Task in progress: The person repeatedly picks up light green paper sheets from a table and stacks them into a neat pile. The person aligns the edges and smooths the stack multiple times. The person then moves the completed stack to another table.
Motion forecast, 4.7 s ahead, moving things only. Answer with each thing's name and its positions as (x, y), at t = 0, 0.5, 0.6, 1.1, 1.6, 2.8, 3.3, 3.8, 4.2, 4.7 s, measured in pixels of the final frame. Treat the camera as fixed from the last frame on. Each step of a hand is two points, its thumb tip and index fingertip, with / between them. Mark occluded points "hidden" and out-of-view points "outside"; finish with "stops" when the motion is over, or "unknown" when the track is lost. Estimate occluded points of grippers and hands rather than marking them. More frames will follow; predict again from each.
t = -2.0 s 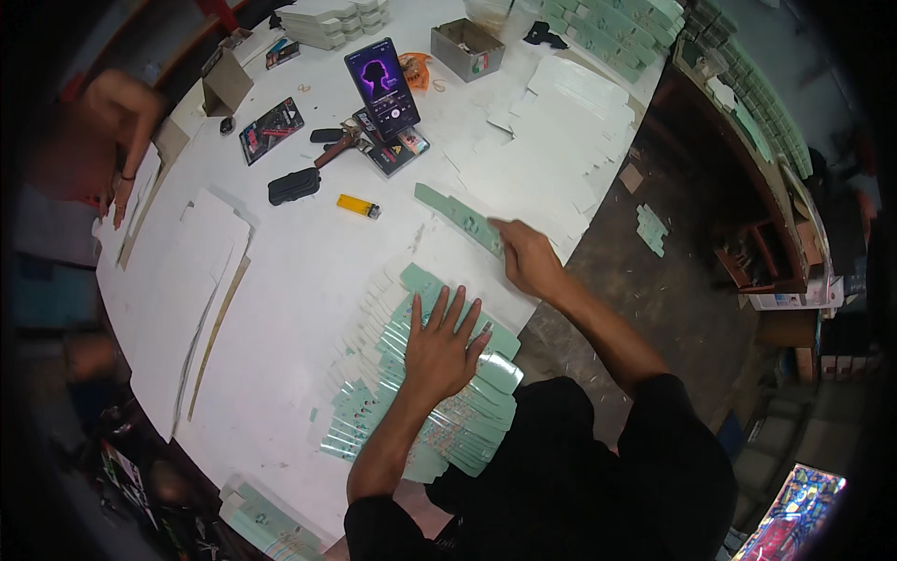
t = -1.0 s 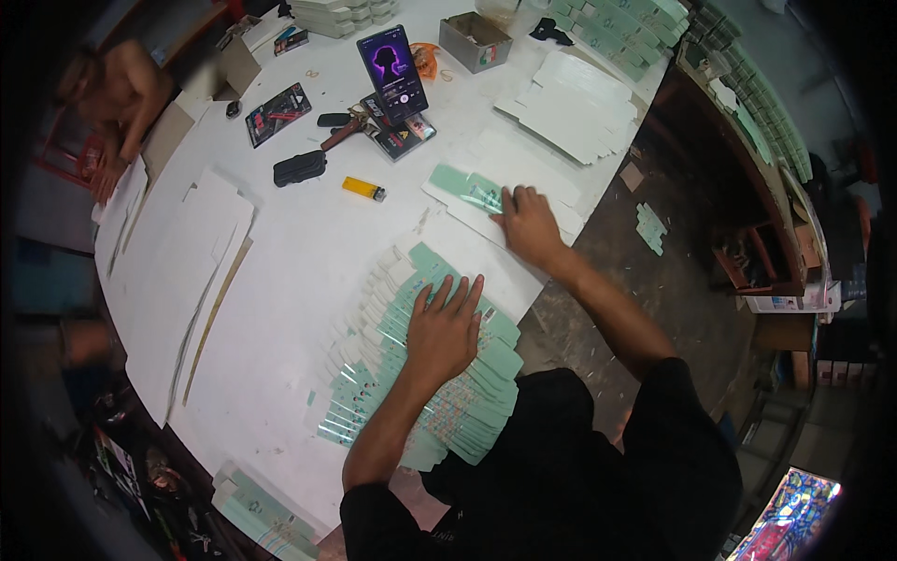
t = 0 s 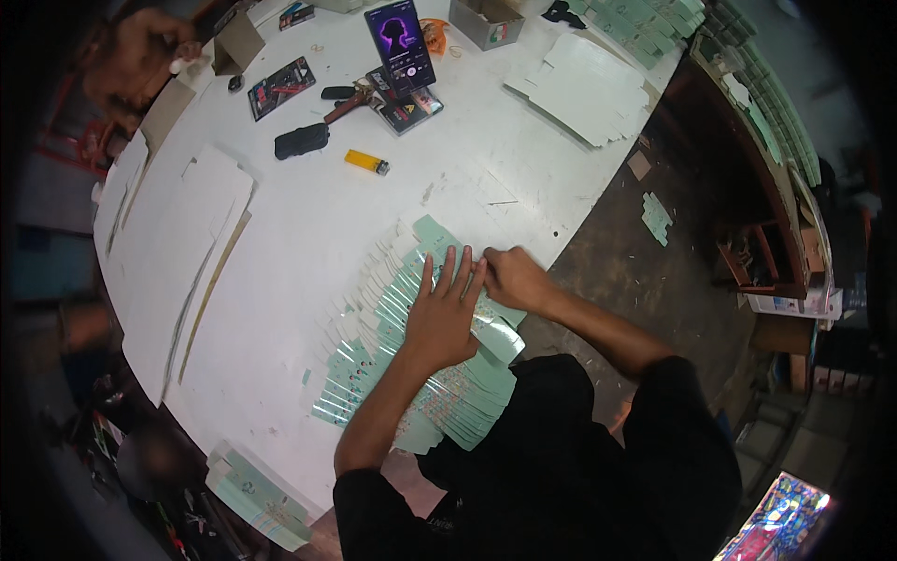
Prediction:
stack of folded light green cartons: (415, 344) (408, 348) (401, 344) (390, 362) (392, 364) (427, 340) (415, 346) stops
pile of white die-cut carton blanks: (580, 90) (580, 90) (580, 90) (580, 90) (580, 90) (580, 90) (580, 90) (566, 110) (554, 119) (554, 119)
left hand: (488, 335)/(477, 262) (493, 310)/(446, 248) (470, 295)/(436, 246) (416, 257)/(402, 245) (336, 363)/(282, 357) (480, 297)/(461, 240) (479, 313)/(466, 274) (480, 316)/(478, 278) (477, 318)/(463, 272) (456, 303)/(461, 260)
right hand: (484, 263)/(485, 256) (495, 241)/(471, 217) (471, 280)/(451, 231) (430, 349)/(402, 278) (421, 344)/(386, 277) (452, 266)/(437, 236) (585, 68)/(610, 43) (587, 90)/(599, 65) (550, 154)/(560, 125) (485, 230)/(485, 210)

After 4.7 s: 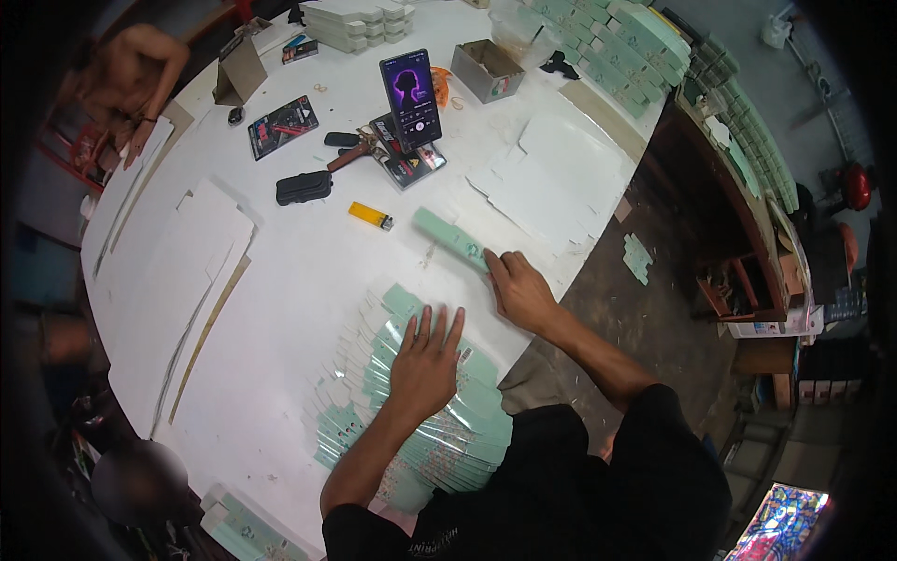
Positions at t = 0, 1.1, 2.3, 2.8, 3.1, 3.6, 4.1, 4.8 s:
green and white carton sheet: hidden hidden (486, 279) (464, 330) hidden hidden hidden hidden
green and white carton sheet: hidden hidden hidden hidden (504, 256) (470, 329) hidden hidden
left hand: (457, 358)/(462, 318) (487, 381)/(483, 323) (477, 356)/(470, 313) (489, 370)/(478, 315) (484, 358)/(479, 314) (475, 370)/(482, 317) (485, 361)/(477, 321) (506, 410)/(477, 323)
right hand: (484, 288)/(484, 269) (518, 269)/(516, 238) (485, 306)/(485, 275) (477, 321)/(482, 324) (525, 264)/(523, 237) (476, 320)/(472, 314) (500, 287)/(500, 255) (525, 262)/(520, 229)

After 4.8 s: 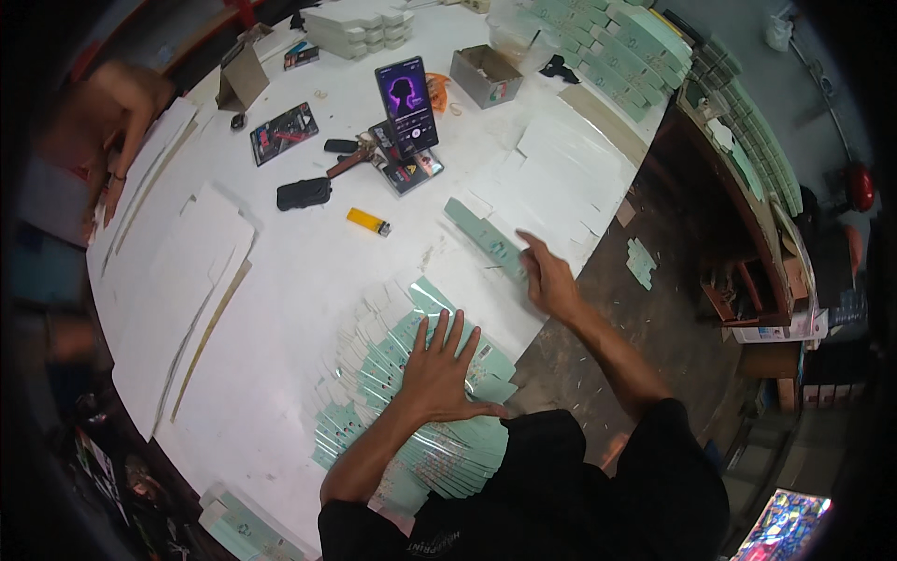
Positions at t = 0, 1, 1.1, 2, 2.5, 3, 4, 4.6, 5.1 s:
green and white carton sheet: hidden hidden hidden (490, 269) (468, 336) hidden hidden hidden hidden
green and white carton sheet: hidden hidden hidden hidden hidden hidden (492, 264) (470, 331) hidden
left hand: (500, 413)/(474, 326) (489, 369)/(467, 326) (483, 365)/(469, 322) (484, 366)/(473, 334) (468, 372)/(476, 315) (481, 371)/(473, 326) (482, 372)/(481, 336) (496, 373)/(477, 316) (475, 362)/(467, 324)
right hand: (523, 265)/(517, 232) (509, 282)/(507, 252) (499, 298)/(498, 270) (505, 293)/(496, 265) (489, 300)/(482, 292) (499, 283)/(497, 255) (506, 282)/(506, 252) (507, 333)/(503, 318) (483, 333)/(460, 291)

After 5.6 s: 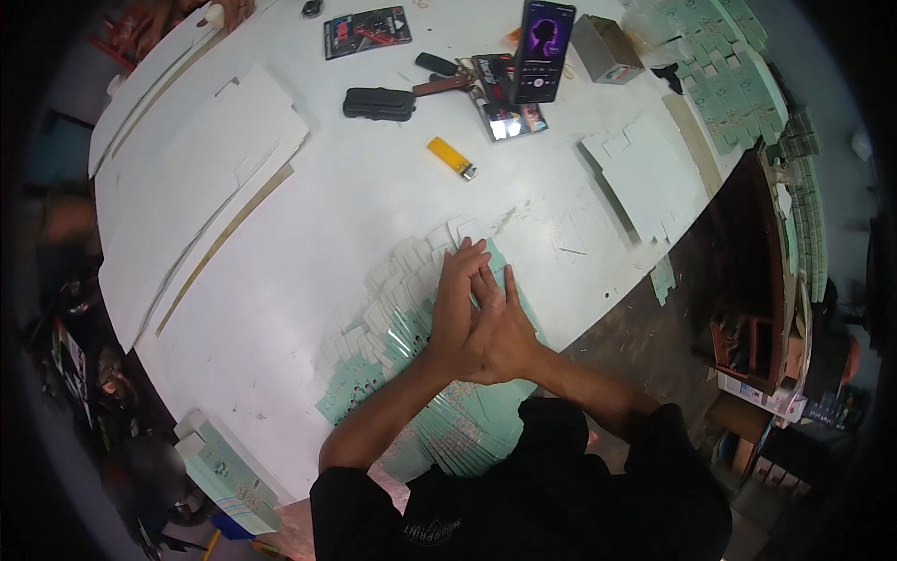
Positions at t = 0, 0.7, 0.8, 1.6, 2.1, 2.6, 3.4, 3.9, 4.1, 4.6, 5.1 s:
green and white carton sheet: hidden hidden (569, 229) (515, 299) hidden hidden hidden hidden hidden hidden hidden
green and white carton sheet: hidden hidden hidden hidden (555, 242) (553, 250) (520, 300) hidden hidden hidden hidden
green and white carton sheet: hidden hidden hidden hidden hidden hidden hidden (565, 236) (540, 279) hidden hidden
green and white carton sheet: hidden hidden hidden hidden hidden hidden hidden hidden hidden (568, 223) (525, 305)
left hand: (497, 291)/(488, 248) (522, 334)/(514, 292) (518, 333)/(511, 300) (524, 363)/(533, 293) (527, 347)/(535, 313) (521, 333)/(545, 295) (519, 360)/(528, 299) (520, 336)/(523, 293) (515, 338)/(534, 290) (528, 350)/(522, 309) (509, 353)/(548, 300)
right hand: (453, 365)/(452, 284) (614, 222)/(635, 196) (579, 253)/(585, 225) (616, 214)/(623, 195) (548, 273)/(572, 236) (554, 280)/(559, 263) (593, 240)/(600, 232) (576, 256)/(583, 231) (549, 277)/(547, 263) (595, 247)/(593, 216) (540, 298)/(534, 288)

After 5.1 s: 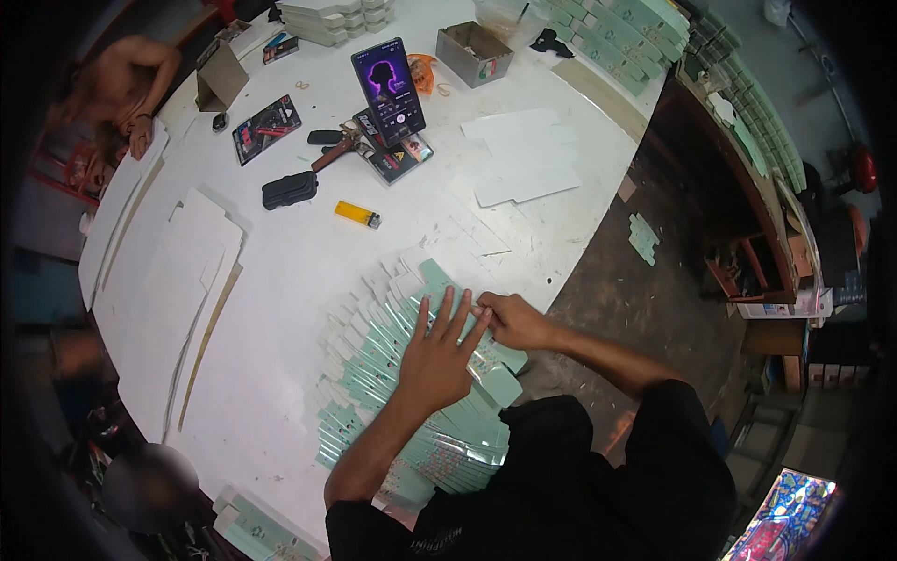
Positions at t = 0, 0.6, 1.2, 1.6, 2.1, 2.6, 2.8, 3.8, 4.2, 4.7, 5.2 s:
green and white carton sheet: (521, 157) (521, 316) (508, 263) (486, 232) (479, 233) (458, 313) hidden hidden hidden hidden hidden
left hand: (474, 368)/(487, 308) (497, 366)/(472, 321) (487, 353)/(479, 321) (487, 348)/(473, 311) (482, 342)/(478, 296) (511, 393)/(466, 312) (479, 360)/(449, 326) (439, 392)/(375, 373) (423, 382)/(365, 368) (392, 370)/(345, 349) (343, 449)/(306, 464)
right hand: (488, 308)/(481, 301) (520, 265)/(525, 246) (501, 275)/(486, 238) (508, 247)/(503, 220) (498, 259)/(499, 232) (470, 295)/(465, 272) (446, 376)/(437, 287) (405, 376)/(380, 311) (393, 365)/(374, 311) (394, 342)/(383, 288) (395, 353)/(385, 285)

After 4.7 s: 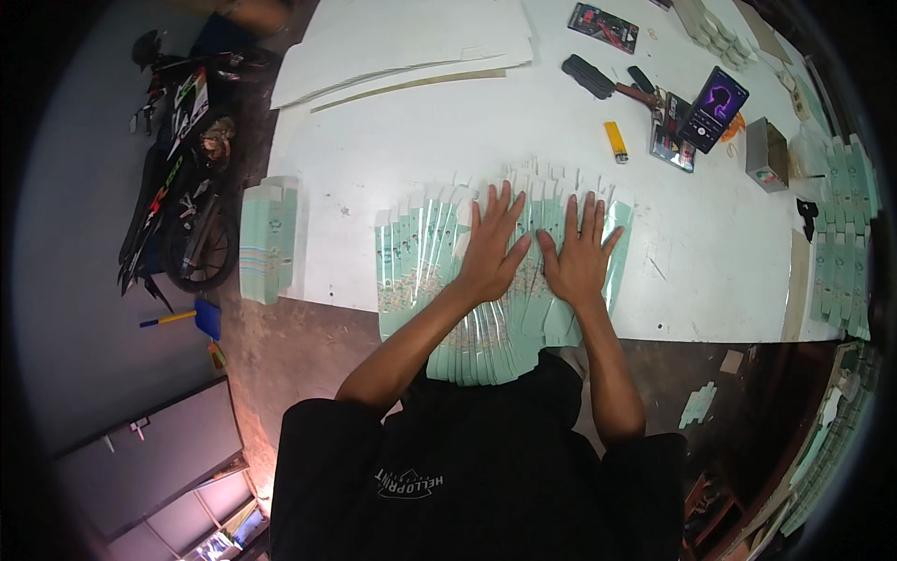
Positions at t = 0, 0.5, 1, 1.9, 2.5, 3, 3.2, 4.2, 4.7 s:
stack of folded light green cartons: (493, 273) (491, 271) (511, 266) (496, 221) (510, 246) (516, 276) (518, 272) (526, 271) (524, 278)
left hand: (527, 244)/(516, 196) (416, 248)/(374, 227) (455, 258)/(435, 253) (488, 249)/(499, 200) (508, 275)/(524, 228) (547, 309)/(549, 245) (542, 203)/(534, 232) (522, 155)/(522, 189) (414, 197)/(458, 197)
right hand: (541, 234)/(576, 199) (533, 240)/(579, 199) (533, 245)/(582, 200) (591, 251)/(598, 233) (561, 222)/(562, 180) (537, 284)/(564, 233) (496, 286)/(526, 221) (595, 205)/(590, 185) (627, 252)/(603, 225)

